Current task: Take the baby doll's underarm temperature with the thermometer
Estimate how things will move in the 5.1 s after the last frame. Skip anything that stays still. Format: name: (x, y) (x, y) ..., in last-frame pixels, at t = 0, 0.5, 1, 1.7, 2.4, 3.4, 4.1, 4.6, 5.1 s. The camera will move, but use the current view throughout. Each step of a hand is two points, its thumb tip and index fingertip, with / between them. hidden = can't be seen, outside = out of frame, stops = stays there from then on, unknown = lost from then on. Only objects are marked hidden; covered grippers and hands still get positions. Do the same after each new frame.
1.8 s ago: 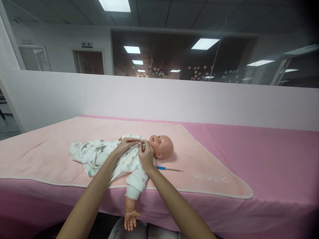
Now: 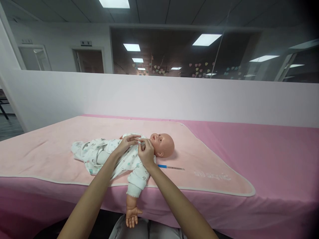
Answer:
left hand: (138, 143)/(141, 136) (135, 140)/(138, 131) (131, 141)/(134, 139) (131, 148)/(134, 140) (130, 146)/(132, 142) (130, 149)/(134, 145) (114, 142)/(118, 143) (116, 146)/(119, 149) (114, 145)/(116, 149)
right hand: (141, 143)/(139, 140) (134, 146)/(130, 145) (133, 148)/(132, 145) (136, 142)/(135, 143) (134, 144)/(133, 143) (138, 144)/(134, 144) (125, 151)/(121, 149) (124, 149)/(122, 148) (124, 148)/(121, 148)

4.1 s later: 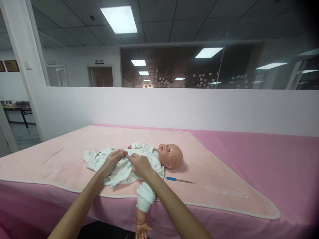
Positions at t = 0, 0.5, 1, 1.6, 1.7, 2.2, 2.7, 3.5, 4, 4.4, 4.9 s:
left hand: (124, 153)/(127, 153) (126, 157)/(128, 159) (124, 156)/(126, 159) (128, 160)/(126, 158) (129, 161)/(127, 157) (126, 162)/(128, 157) (126, 162)/(129, 157) (127, 160)/(128, 153) (125, 159)/(128, 161) (126, 163)/(130, 159) (127, 158)/(132, 154)
right hand: (134, 163)/(130, 160) (133, 160)/(131, 159) (133, 159)/(131, 159) (132, 160)/(129, 160) (132, 159)/(129, 160) (130, 159)/(129, 159) (131, 159)/(130, 159) (132, 158)/(131, 158) (132, 158)/(131, 158) (134, 157)/(131, 158) (186, 180)/(184, 179)

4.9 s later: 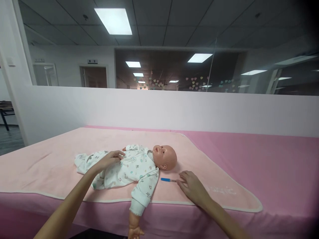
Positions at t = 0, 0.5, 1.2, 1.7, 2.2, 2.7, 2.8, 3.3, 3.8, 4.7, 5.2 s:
glass thermometer with blue cap: (172, 181) (174, 177) (172, 181) (168, 172) (171, 141) (169, 151) (166, 165) (172, 176) (175, 181) stops
left hand: (120, 160)/(125, 156) (140, 151)/(142, 152) (137, 148)/(140, 149) stops
right hand: (179, 180)/(177, 179) (177, 164)/(179, 168) (169, 166)/(170, 182) (159, 166)/(166, 179) (164, 136)/(168, 154) (166, 138)/(163, 143) (159, 159)/(160, 159) unknown

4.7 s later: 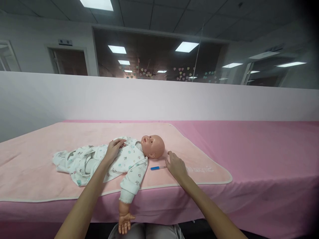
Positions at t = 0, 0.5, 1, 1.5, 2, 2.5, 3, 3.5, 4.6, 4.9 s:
left hand: (124, 140)/(127, 140) (125, 140)/(127, 140) (130, 145)/(132, 148) (130, 141)/(131, 145) (133, 144)/(134, 146) (131, 144)/(133, 145) (130, 144)/(133, 145) (130, 143)/(132, 144) (127, 139)/(129, 140) (122, 143)/(126, 144)
right hand: (168, 158)/(169, 155) (136, 150)/(137, 154) (134, 149)/(129, 144) (136, 149)/(129, 143) (136, 146)/(131, 141) (134, 147)/(130, 141) (134, 147)/(130, 140) (135, 145)/(132, 139) (137, 145)/(132, 142) (135, 146)/(129, 143)

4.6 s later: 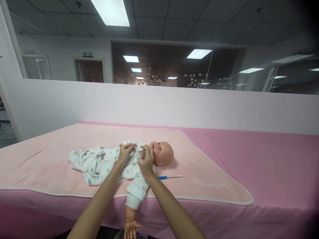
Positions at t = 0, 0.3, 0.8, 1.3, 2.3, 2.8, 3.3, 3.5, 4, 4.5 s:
left hand: (135, 144)/(137, 146) (130, 148)/(134, 149) (127, 153)/(128, 155) (128, 154)/(128, 154) (122, 151)/(124, 152) (115, 158)/(117, 159) stops
right hand: (145, 151)/(140, 147) (143, 152)/(137, 148) (134, 153)/(131, 154) (129, 156)/(128, 154) (131, 154)/(132, 156) (126, 160)/(122, 161) (118, 160)/(119, 159) (119, 160)/(119, 160) stops

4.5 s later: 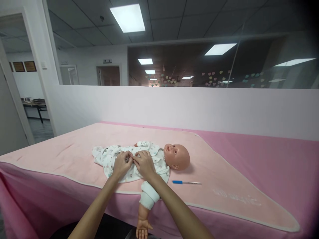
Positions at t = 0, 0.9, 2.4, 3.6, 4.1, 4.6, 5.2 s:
glass thermometer with blue cap: (186, 183) (186, 183) (186, 183) (186, 183) (186, 183) (184, 171) hidden
left hand: (131, 157)/(132, 158) (132, 157)/(133, 159) (133, 155)/(135, 154) (132, 155)/(134, 153) (144, 149)/(146, 143) (152, 146)/(153, 146) (153, 141)/(155, 140)
right hand: (133, 159)/(132, 159) (133, 159)/(134, 158) (134, 158)/(133, 158) (139, 159)/(134, 156) (197, 180)/(194, 180) (199, 176)/(195, 177) (160, 144)/(157, 145)

